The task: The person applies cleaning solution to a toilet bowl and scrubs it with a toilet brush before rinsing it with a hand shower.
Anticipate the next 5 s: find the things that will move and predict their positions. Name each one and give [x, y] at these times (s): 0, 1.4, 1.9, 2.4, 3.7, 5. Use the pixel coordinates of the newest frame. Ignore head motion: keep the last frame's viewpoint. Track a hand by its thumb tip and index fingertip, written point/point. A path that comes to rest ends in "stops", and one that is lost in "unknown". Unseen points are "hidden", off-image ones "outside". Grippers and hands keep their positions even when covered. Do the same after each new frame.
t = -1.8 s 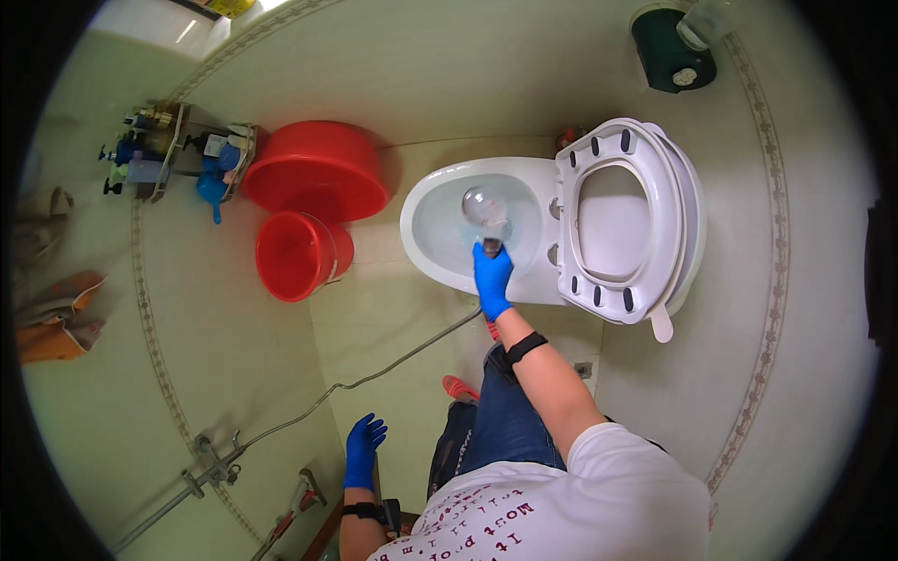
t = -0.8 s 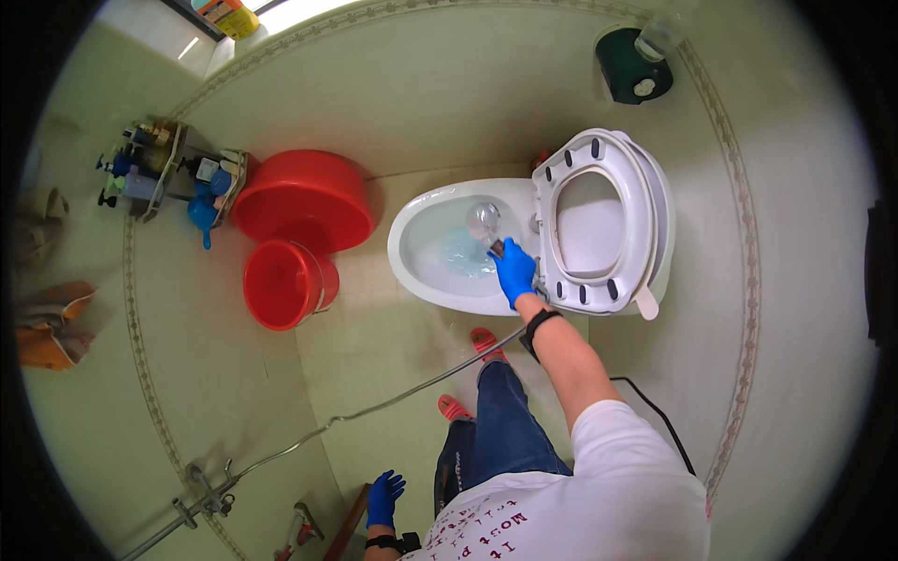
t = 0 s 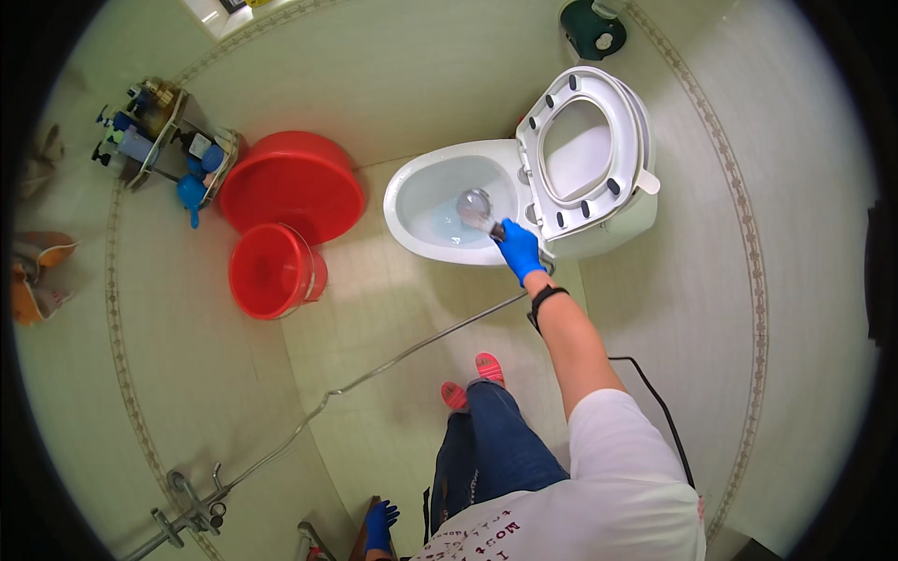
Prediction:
chrome hand shower with hose: [477, 212] [482, 316] [488, 253] [494, 192] [413, 290] [468, 295]
left hand: [384, 501]/[388, 500] [540, 213]/[533, 214] [452, 199]/[453, 212] [462, 200]/[453, 202] [332, 435]/[332, 440] [427, 360]/[425, 352]
right hand: [493, 229]/[502, 223] [500, 321]/[505, 318] [498, 277]/[507, 274] [505, 217]/[513, 218] [444, 308]/[448, 304] [481, 320]/[487, 318]

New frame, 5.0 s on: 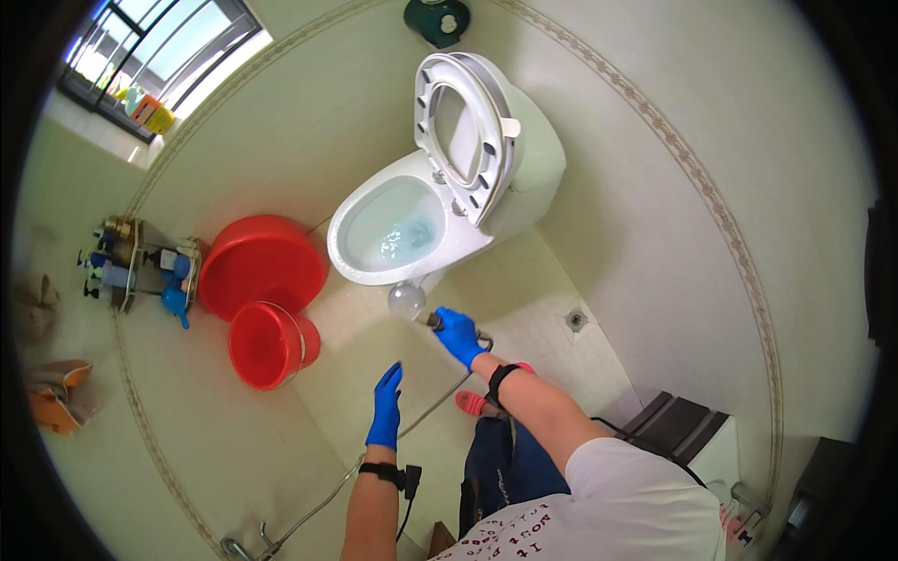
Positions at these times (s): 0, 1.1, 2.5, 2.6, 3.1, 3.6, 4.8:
chrome hand shower with hose: [411, 303] [382, 329] [611, 160] [602, 145] [586, 136] [604, 141] [567, 132]
left hand: [395, 373]/[396, 367] [404, 353]/[399, 347] [558, 177]/[550, 153] [545, 156]/[537, 133] [547, 158]/[532, 132] [550, 161]/[533, 135] [530, 178]/[511, 154]
right hand: [432, 321]/[436, 317] [393, 298]/[390, 305] [601, 184]/[601, 188] [593, 172]/[595, 176] [581, 161]/[580, 165] [595, 169]/[595, 171] [566, 157]/[566, 162]

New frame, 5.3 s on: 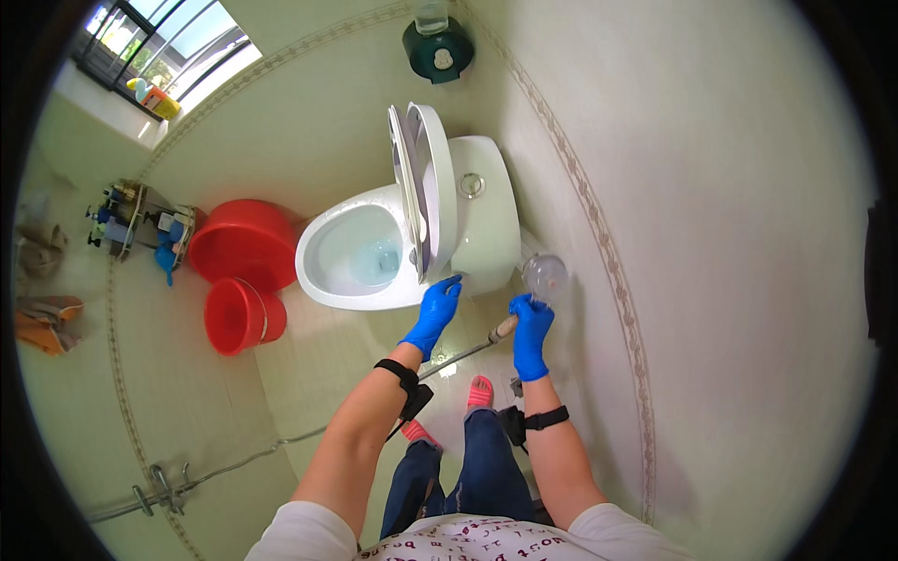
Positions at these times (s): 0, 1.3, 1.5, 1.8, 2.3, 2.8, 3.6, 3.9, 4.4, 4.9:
chrome hand shower with hose: [543, 279] [496, 334] [468, 346] [380, 360] [397, 301] [334, 222] [332, 319] [369, 313] [324, 258] [272, 355]
left hand: [456, 287]/[454, 275] [308, 404]/[304, 401] [303, 411]/[297, 409] [295, 435]/[290, 432] [286, 459]/[283, 456] [271, 443]/[268, 442] [265, 427]/[263, 427] [267, 417]/[264, 417] [274, 418]/[277, 413] [263, 355]/[268, 350]
right hand: [516, 300]/[514, 306] [471, 351]/[469, 358] [446, 361]/[445, 365] [369, 378]/[370, 382] [390, 322]/[394, 322] [330, 244]/[336, 243] [328, 337]/[333, 335] [362, 330]/[367, 329] [320, 285]/[325, 284] [280, 377]/[279, 378]

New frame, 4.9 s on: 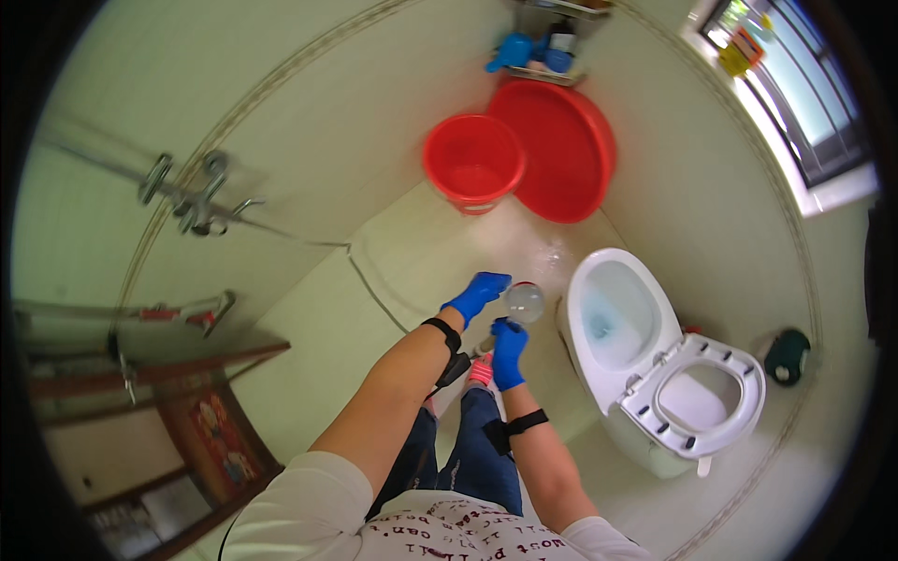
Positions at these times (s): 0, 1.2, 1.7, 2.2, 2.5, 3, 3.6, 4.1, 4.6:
chrome hand shower with hose: [523, 304] [434, 299] [409, 305] [421, 260] [424, 246] [420, 246] [428, 244] [426, 242] [355, 249]
left hand: [509, 279]/[514, 280] [426, 346]/[418, 336] [415, 356]/[406, 340] [228, 238]/[217, 242] [212, 190]/[189, 192] [208, 190]/[189, 191] [210, 185]/[190, 190] [205, 192]/[179, 200] [407, 470]/[399, 475]
right hand: [501, 323]/[498, 321] [453, 312]/[444, 309] [401, 339]/[406, 331] [424, 293]/[427, 287] [427, 275]/[430, 273] [426, 276]/[429, 273] [431, 273]/[434, 271] [429, 271]/[433, 270] [368, 265]/[371, 267]

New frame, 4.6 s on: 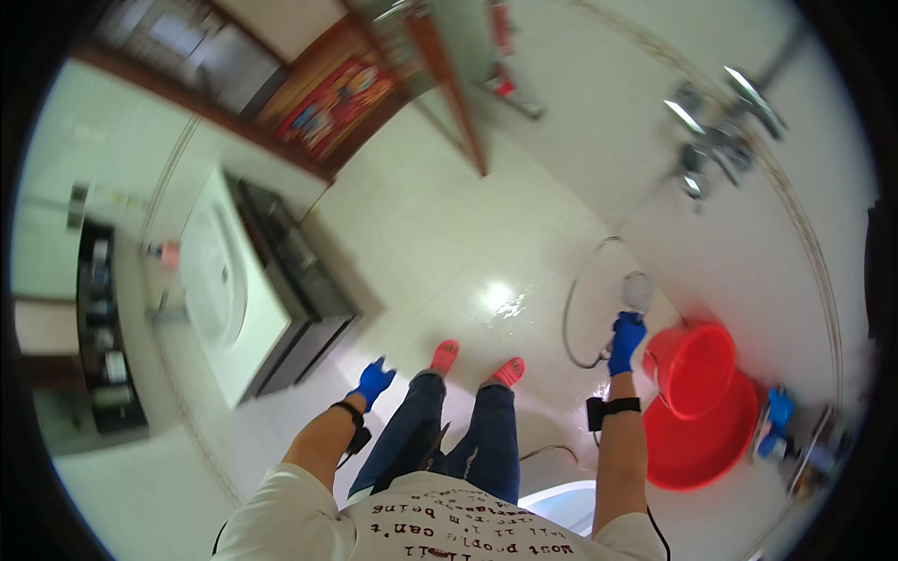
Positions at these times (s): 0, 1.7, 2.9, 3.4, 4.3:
chrome hand shower with hose: [636, 296] [294, 424] [379, 444] [432, 403] [418, 315]
left hand: [395, 372]/[382, 357] [347, 469]/[355, 460] [502, 525]/[511, 517] [498, 535]/[505, 527] unknown
right hand: [621, 312]/[620, 317] [308, 446]/[311, 441] [391, 433]/[389, 430] [438, 386]/[433, 386] [434, 326]/[439, 325]

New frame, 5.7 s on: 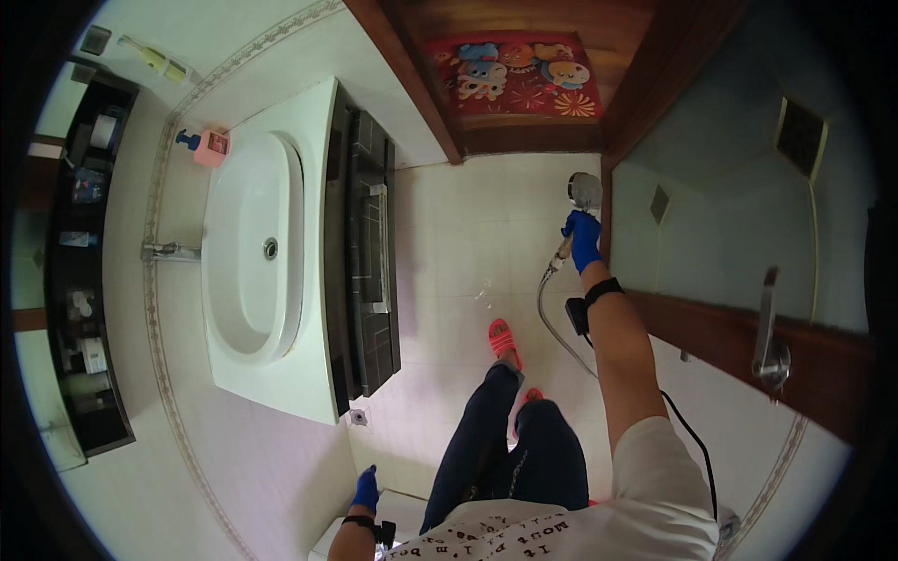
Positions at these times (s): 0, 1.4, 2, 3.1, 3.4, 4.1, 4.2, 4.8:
chrome hand shower with hose: [584, 195] [553, 180] [519, 156] [540, 182] [481, 215] [481, 262] [493, 271] [478, 252]
left hand: [374, 463]/[373, 465] [286, 427]/[307, 415] [284, 425]/[295, 415] [284, 420]/[291, 415] stops
right hand: [571, 216]/[575, 221] [549, 197]/[551, 201] [510, 172]/[513, 175] [525, 200]/[527, 205] [481, 231]/[484, 234] [486, 279]/[490, 281] [496, 286]/[501, 288] [478, 270]/[481, 273]

